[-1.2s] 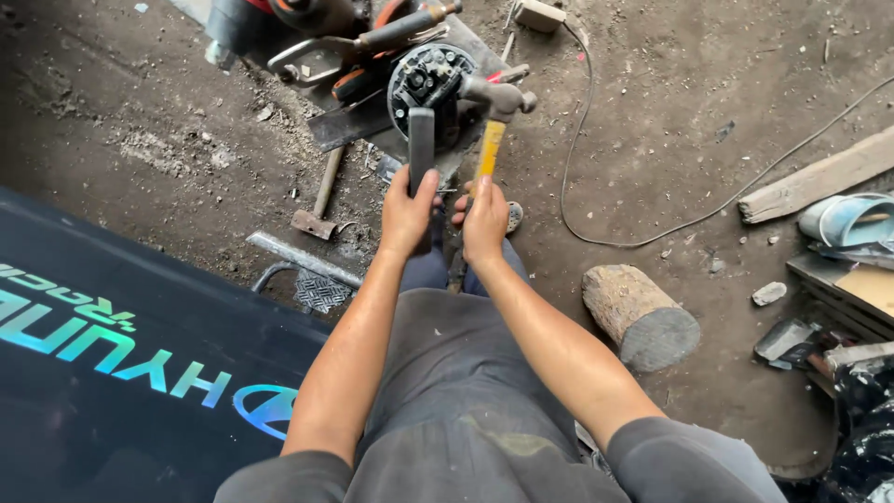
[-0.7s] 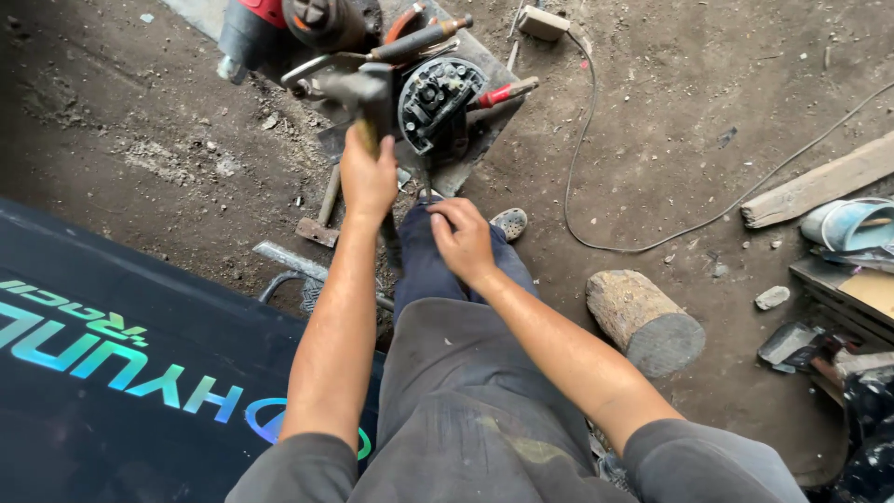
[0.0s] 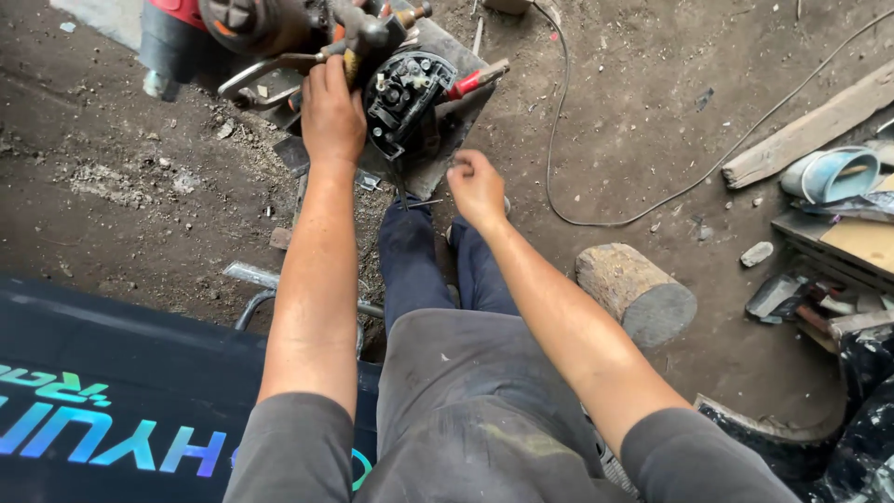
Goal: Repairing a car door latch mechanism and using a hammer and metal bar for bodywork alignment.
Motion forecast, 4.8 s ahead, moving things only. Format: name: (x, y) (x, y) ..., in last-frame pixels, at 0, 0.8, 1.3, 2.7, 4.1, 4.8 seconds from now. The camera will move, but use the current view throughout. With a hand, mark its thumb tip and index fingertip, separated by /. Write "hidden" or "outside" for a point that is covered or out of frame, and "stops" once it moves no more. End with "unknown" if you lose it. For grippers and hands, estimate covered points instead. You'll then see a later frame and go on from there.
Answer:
yellow-handled ball-peen hammer: (351, 63) (325, 87) (325, 87) hidden hidden hidden
dark flat metal bar: (360, 73) (338, 80) hidden hidden hidden hidden
left hand: (358, 94)/(337, 52) (360, 145)/(336, 117) (650, 224)/(677, 241) outside outside outside
right hand: (455, 169)/(460, 155) (437, 138)/(441, 126) (659, 304)/(681, 291) outside outside outside

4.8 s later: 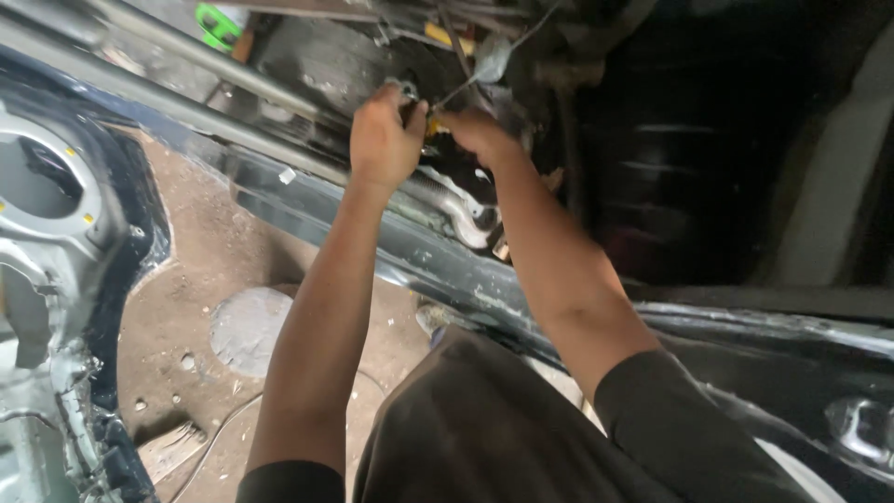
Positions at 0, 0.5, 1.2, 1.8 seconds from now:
car door latch mechanism with yellow clip and rods: (422, 112) (465, 59) (544, 44) (495, 100)
left hand: (423, 100)/(406, 101) (457, 77)/(448, 76) (494, 136)/(435, 97) (503, 106)/(489, 107)
right hand: (433, 111)/(446, 129) (462, 72)/(469, 64) (591, 11)/(582, 18) (537, 84)/(532, 91)

